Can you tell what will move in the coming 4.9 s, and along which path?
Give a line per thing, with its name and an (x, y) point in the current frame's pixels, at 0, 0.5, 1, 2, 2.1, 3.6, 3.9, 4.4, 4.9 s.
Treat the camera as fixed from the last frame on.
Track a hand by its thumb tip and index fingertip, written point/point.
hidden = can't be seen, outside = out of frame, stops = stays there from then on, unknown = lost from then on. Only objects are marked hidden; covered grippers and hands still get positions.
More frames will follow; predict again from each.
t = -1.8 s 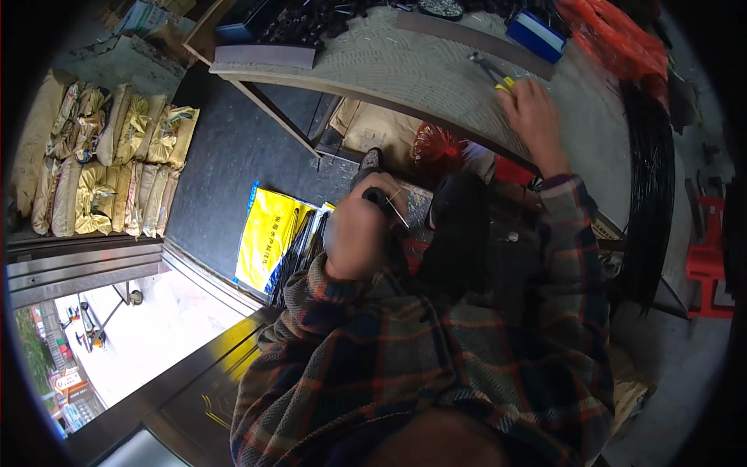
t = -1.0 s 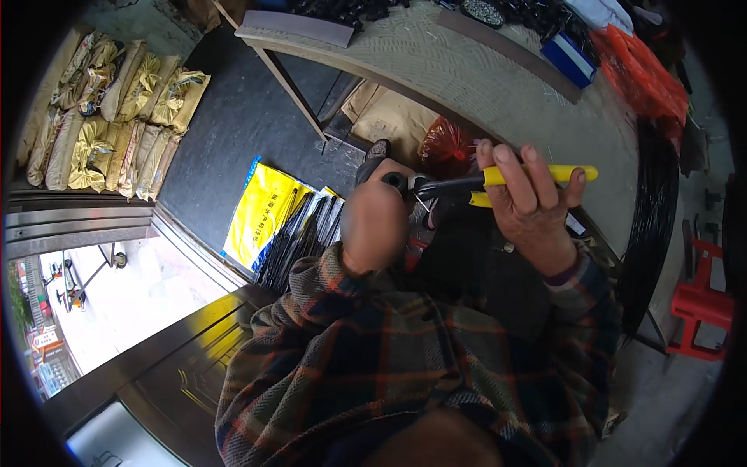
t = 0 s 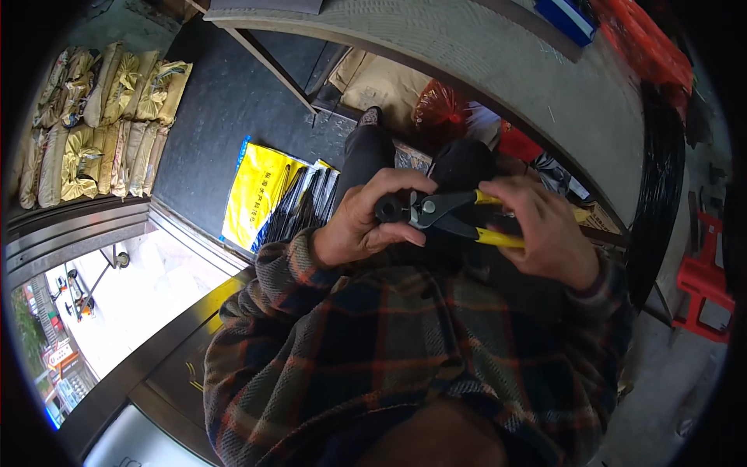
yellow-handled end-cutting pliers: (470, 215) (471, 197) (462, 199) outside outside (501, 130) (498, 138) (492, 156) (466, 126)
umbrella rib assembly with black hub: (389, 210) (398, 203) (394, 179) (410, 142) (404, 143) (405, 165) (407, 167) (396, 173) (359, 158)
left hand: (422, 264)/(436, 190) (431, 246)/(432, 178) (386, 194)/(420, 159) (400, 133)/(435, 144) (396, 132)/(431, 143) (392, 165)/(431, 152) (388, 163)/(429, 160) (377, 174)/(417, 157) (334, 165)/(383, 148)
right hand: (491, 248)/(488, 194) (498, 211)/(485, 185) (472, 231)/(473, 210) outside outside (444, 147)/(449, 139) (448, 167)/(453, 157) (416, 174)/(427, 160) (394, 162)/(391, 142)

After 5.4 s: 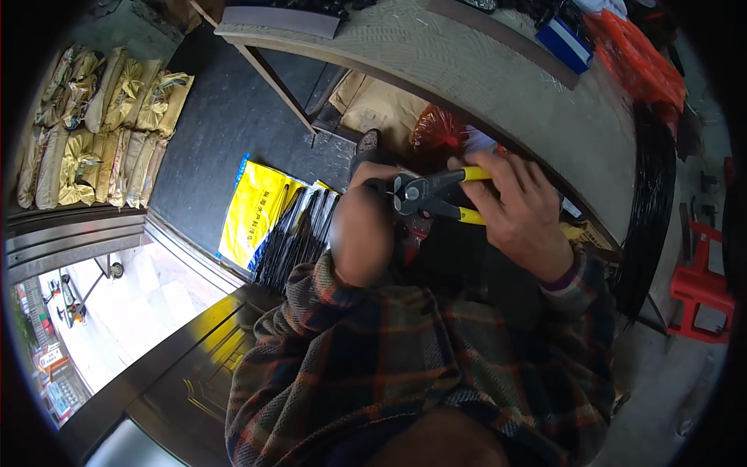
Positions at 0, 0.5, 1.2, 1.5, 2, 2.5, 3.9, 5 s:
yellow-handled end-cutting pliers: (451, 194) (454, 185) (489, 213) (473, 207) (565, 107) stops
umbrella rib assembly with black hub: (376, 189) (370, 194) (391, 201) (394, 195) (172, 256) hidden hidden hidden
bundle of black umbrella ribs: hidden hidden hidden hidden hidden hidden (696, 189) (563, 6)
left hand: (355, 198)/(405, 178) (348, 204)/(397, 169) (366, 200)/(415, 198) (381, 199)/(414, 183) (132, 334)/(113, 269) (304, 171)/(292, 150) (355, 190)/(356, 180) (587, 6)/(582, 16)
right hand: (483, 188)/(471, 172) (500, 181)/(493, 162) (506, 242)/(495, 228) (488, 228)/(475, 216) (575, 123)/(581, 102) (631, 204)/(652, 204) (687, 189)/(682, 194) (563, 102)/(571, 82)

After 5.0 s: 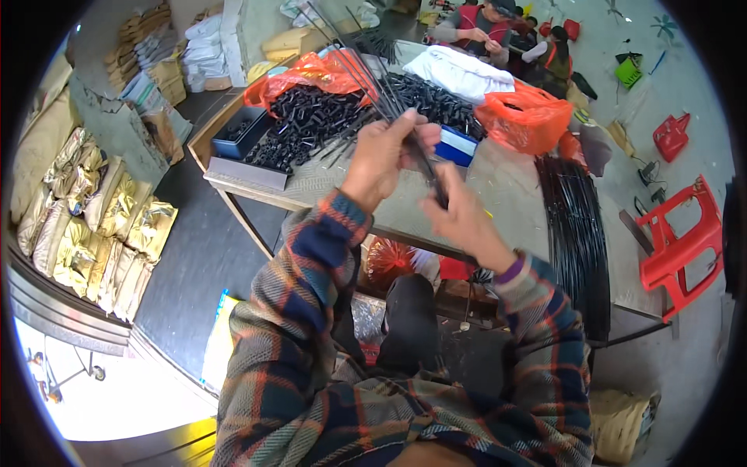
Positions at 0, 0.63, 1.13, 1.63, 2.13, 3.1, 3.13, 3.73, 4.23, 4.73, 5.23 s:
bundle of black umbrella ribs: (406, 131) (382, 162) (395, 164) (403, 182) (426, 196) (383, 226) (383, 227) (395, 217) (394, 215) (390, 221) (391, 222)
left hand: (417, 122)/(426, 128) (391, 144)/(403, 136) (399, 144)/(415, 144) (373, 167)/(365, 145) (401, 224)/(409, 222) (393, 250)/(411, 211) (392, 250)/(411, 213) (387, 230)/(412, 211) (389, 227)/(410, 197) (381, 217)/(409, 202) (393, 233)/(410, 201)
right hand: (422, 197)/(429, 180) (401, 176)/(388, 179) (412, 176)/(397, 179) (414, 194)/(398, 201) (447, 212)/(429, 219) (382, 267)/(384, 258) (386, 267)/(390, 257) (460, 138)/(461, 139) (435, 156)/(430, 152) (439, 163)/(433, 159) (439, 161)/(432, 158)

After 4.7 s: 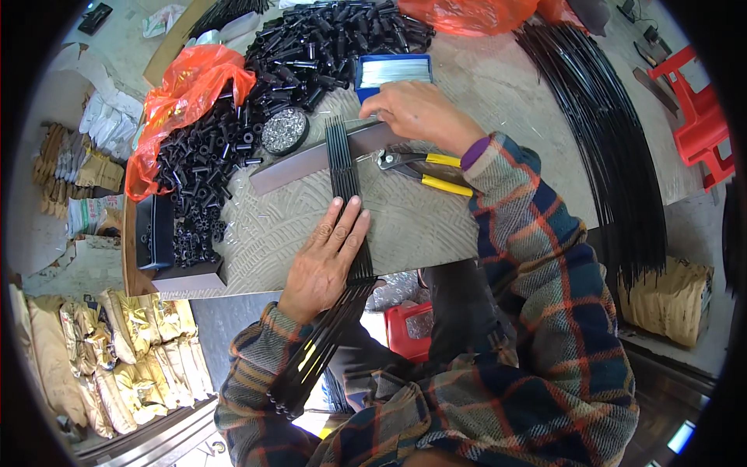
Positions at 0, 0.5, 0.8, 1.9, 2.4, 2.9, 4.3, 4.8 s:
bundle of black umbrella ribs: (356, 257) (358, 258) (356, 260) (357, 264) (362, 271) stops
thin metal wire: (360, 121) (359, 123) (355, 121) (344, 121) (340, 136) hidden hidden hidden
thin metal wire: hidden hidden hidden hidden hidden (354, 127) (339, 133) (330, 113)
left hand: (343, 255)/(367, 215) (368, 267)/(368, 214) (375, 275)/(368, 214) (369, 268)/(363, 213) (356, 270)/(368, 223) (391, 298)/(365, 226) stops
right hand: (382, 116)/(370, 115) (380, 116)/(368, 116) (390, 114)/(367, 113) (366, 115)/(371, 112) (401, 60)/(402, 60) (376, 118)/(370, 117) (355, 122)/(353, 123) (357, 123)/(348, 119)

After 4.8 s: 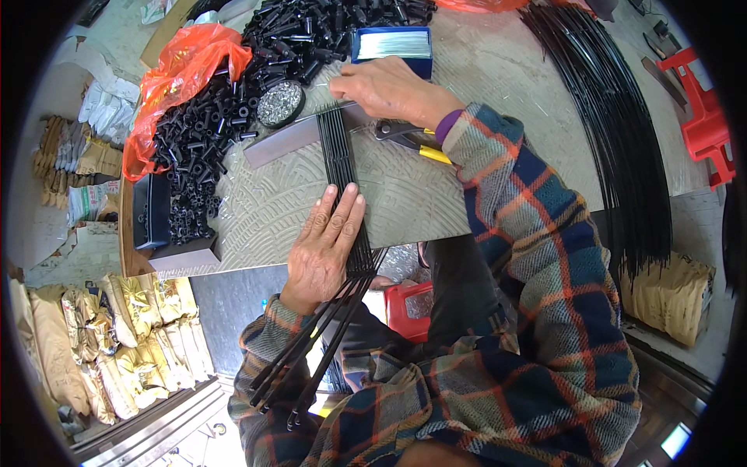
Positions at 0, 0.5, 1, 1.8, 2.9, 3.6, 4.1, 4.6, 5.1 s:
bundle of black umbrella ribs: (357, 251) (358, 252) (358, 241) (343, 234) (324, 321) (323, 319) (318, 340) (369, 286) (382, 333)
thin metal wire: (327, 85) (327, 87) (332, 80) hidden (339, 298) (337, 313) (310, 342) hidden hidden
left hand: (386, 278)/(358, 199) (387, 272)/(365, 201) (377, 254)/(368, 197) (382, 256)/(352, 183) (329, 302)/(338, 267) (346, 311)/(351, 267) (360, 345)/(340, 281) (378, 236)/(391, 199) (311, 319)/(264, 291)
right hand: (354, 95)/(345, 91) (349, 92)/(342, 90) (348, 75)/(350, 75) (447, 126)/(415, 96) (416, 261)/(337, 321) (425, 288)/(370, 326) (376, 319)/(337, 350) (425, 400)/(422, 402) (553, 374)/(555, 343)

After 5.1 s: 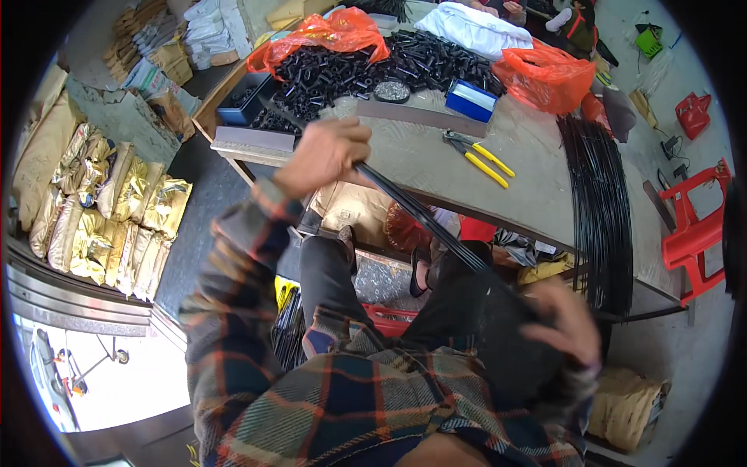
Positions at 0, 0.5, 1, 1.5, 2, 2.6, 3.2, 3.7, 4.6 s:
bundle of black umbrella ribs: (420, 216) (389, 241) (371, 256) (383, 248) (379, 264) (384, 266) (382, 270) (384, 268) (382, 300)
thin metal wire: hidden hidden hidden (381, 217) (375, 216) (368, 215) stops
black plastic umbrella top cap: hidden hidden hidden hidden hidden (439, 58) hidden hidden (403, 146)
black plastic umbrella runner: hidden hidden hidden hidden hidden hidden hidden (359, 82) (381, 153)
left hand: (376, 185)/(355, 154) (397, 271)/(392, 259) (374, 245)/(384, 250) (393, 235)/(396, 228) (387, 224)/(392, 227) (389, 224)/(393, 228) (387, 225)/(393, 230) (390, 225)/(396, 230) (370, 218)/(383, 225)
right hand: (527, 334)/(532, 298) (393, 319)/(390, 313) (379, 302)/(376, 293) (410, 180)/(392, 186) (427, 58)/(423, 52) (431, 57)/(442, 59) (366, 73)/(368, 72) (357, 84)/(362, 80) (378, 158)/(382, 155)

